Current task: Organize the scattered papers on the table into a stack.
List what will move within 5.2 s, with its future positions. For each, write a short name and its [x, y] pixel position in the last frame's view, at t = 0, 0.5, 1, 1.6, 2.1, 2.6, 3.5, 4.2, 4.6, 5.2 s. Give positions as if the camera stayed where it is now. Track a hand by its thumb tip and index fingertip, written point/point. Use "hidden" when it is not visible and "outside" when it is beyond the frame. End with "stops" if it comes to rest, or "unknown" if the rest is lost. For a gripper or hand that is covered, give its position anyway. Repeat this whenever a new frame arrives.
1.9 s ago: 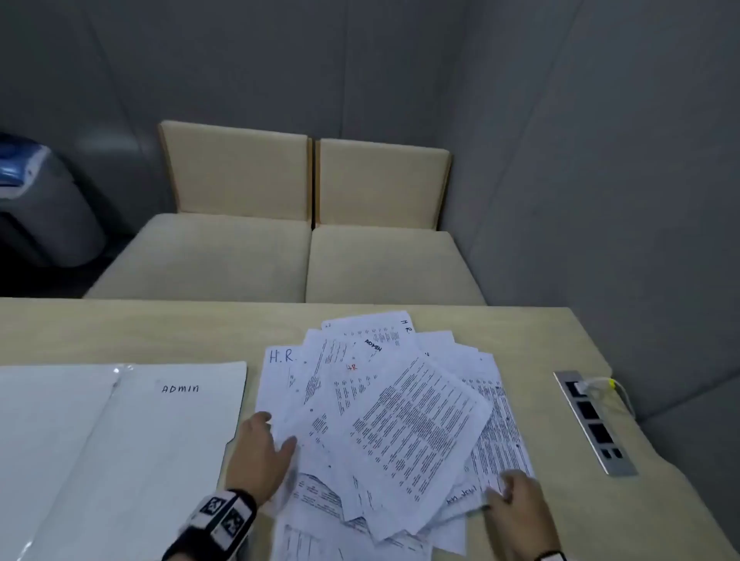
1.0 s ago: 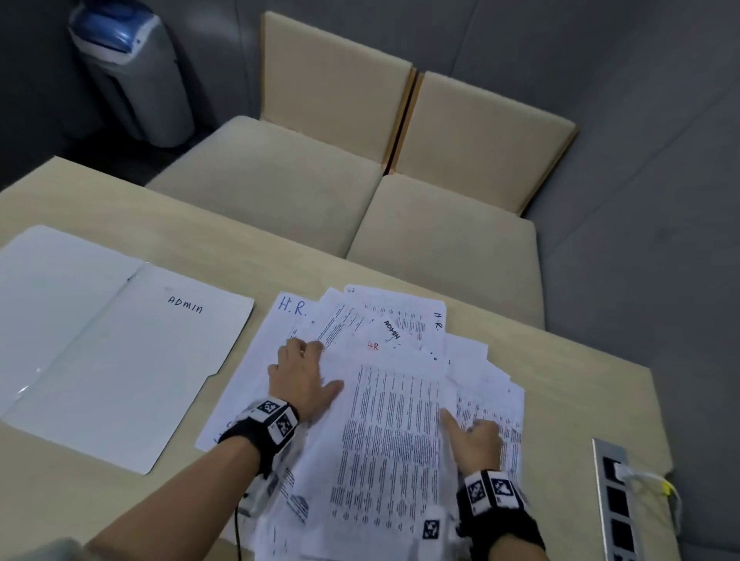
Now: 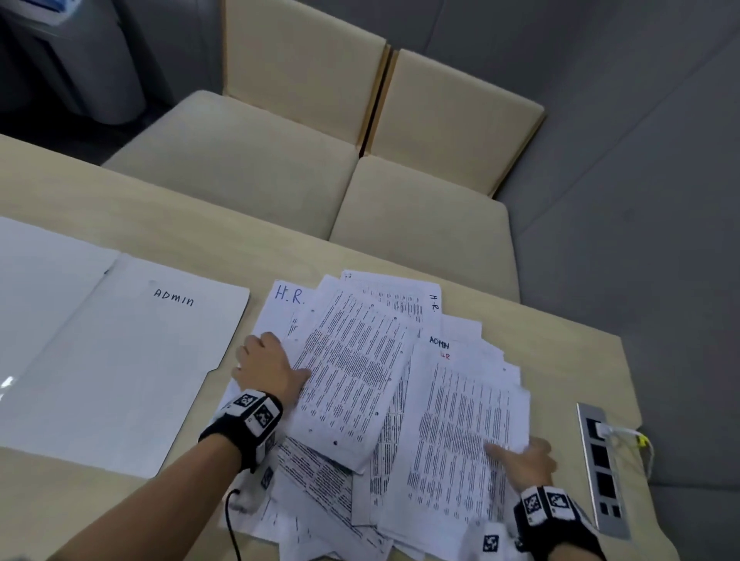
stack of printed papers: [399, 422] [409, 401] [402, 411] [418, 420] [425, 405] [410, 410] [422, 400] [368, 429] [374, 433] [359, 443]
left hand: [311, 368]/[273, 347] [286, 336]/[269, 353] [355, 380]/[368, 376] [370, 374]/[336, 351] [401, 396]/[386, 407] [366, 370]/[361, 386] [389, 407]/[353, 386] [240, 391]/[237, 383] [283, 345]/[290, 352] [313, 379]/[317, 395]
right hand: [487, 448]/[522, 444] [524, 393]/[525, 397] [434, 421]/[422, 410] [465, 407]/[496, 412] [471, 417]/[471, 413] [446, 431]/[466, 438] [473, 394]/[473, 395] [417, 410]/[415, 401] [422, 412]/[421, 408] [397, 433]/[412, 408]

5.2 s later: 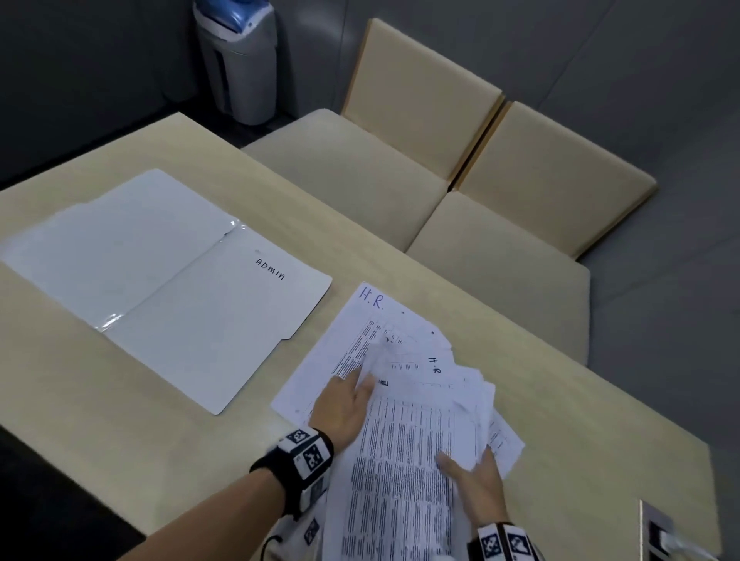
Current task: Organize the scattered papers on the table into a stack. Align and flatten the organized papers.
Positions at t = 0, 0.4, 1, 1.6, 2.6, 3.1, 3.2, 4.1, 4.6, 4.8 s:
stack of printed papers: [399, 451] [419, 452] [407, 434] [385, 423] [441, 426] [577, 357] [547, 361] [498, 350] [507, 336] [493, 335]
left hand: [374, 373]/[371, 391] [410, 365]/[399, 395] [381, 405]/[367, 388] [354, 389]/[345, 372] [407, 406]/[405, 398] [478, 350]/[479, 294] [482, 356]/[458, 290] [443, 322]/[440, 290] [455, 307]/[451, 298] [456, 311]/[450, 302]
right hand: [436, 455]/[457, 437] [465, 461]/[464, 454] [442, 418]/[440, 410] [461, 454]/[465, 474] [474, 451]/[467, 432] [559, 406]/[582, 369] [506, 400]/[530, 370] [567, 370]/[609, 333] [636, 346]/[702, 311] [559, 325]/[574, 287]

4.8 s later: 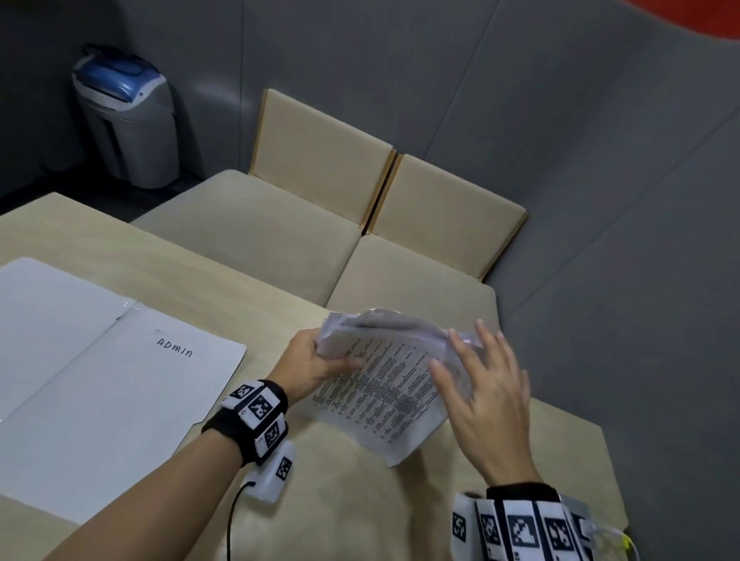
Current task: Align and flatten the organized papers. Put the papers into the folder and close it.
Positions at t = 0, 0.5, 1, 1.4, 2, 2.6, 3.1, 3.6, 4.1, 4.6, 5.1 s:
stack of printed papers: [393, 379] [385, 375] [379, 382] [375, 370] [381, 371] [386, 373] [393, 371] [381, 357] [367, 434] [293, 389] [146, 410]
white folder labeled ADMIN: [81, 382] [81, 382] [81, 382] [81, 382] [81, 382] [81, 382] [81, 382] [81, 382] [81, 382] [26, 393] [9, 379]
left hand: [361, 362]/[356, 353] [352, 368]/[346, 354] [347, 319]/[331, 305] [348, 279]/[307, 281] [347, 342]/[329, 317] [355, 313]/[338, 305] [364, 362]/[342, 319] [347, 368]/[319, 352] [313, 417]/[313, 400] [78, 402]/[73, 396] outside
right hand: [437, 364]/[449, 325] [410, 400]/[425, 368] [406, 412]/[429, 379] [398, 399]/[419, 365] [410, 387]/[416, 368] [454, 372]/[464, 337] [416, 387]/[446, 363] [398, 413]/[408, 386] [413, 432]/[412, 420] [341, 401]/[340, 384] [181, 429]/[189, 417]

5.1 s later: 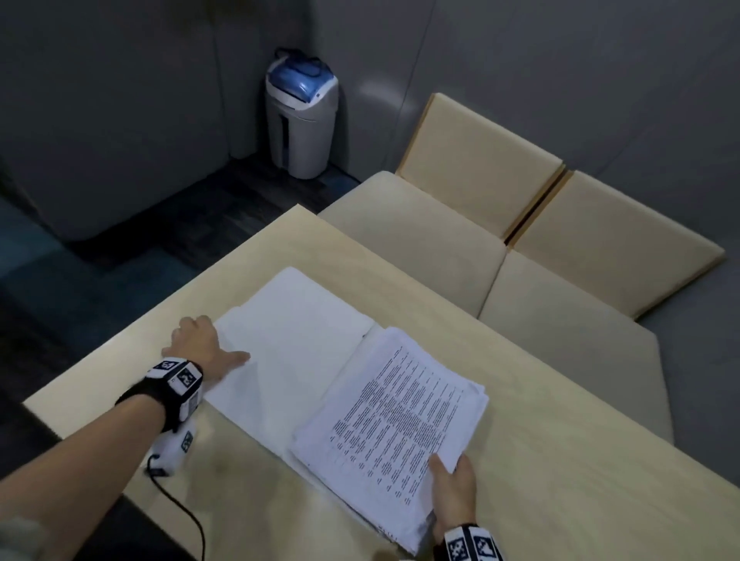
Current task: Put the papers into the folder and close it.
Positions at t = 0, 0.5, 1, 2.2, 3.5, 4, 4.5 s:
white folder labeled ADMIN: [330, 393] [309, 412] [322, 387] outside [648, 496] [466, 385] [331, 286]
left hand: [246, 355]/[205, 333] [240, 349]/[213, 342] [297, 299]/[305, 319] [482, 516]/[490, 482] [509, 434]/[492, 415] [385, 372]/[389, 355] [282, 292]/[272, 274]
right hand: [430, 459]/[433, 448] [454, 457]/[464, 446] [453, 464]/[463, 452] outside/[579, 535] [604, 479]/[595, 467] [487, 401]/[476, 398] unknown

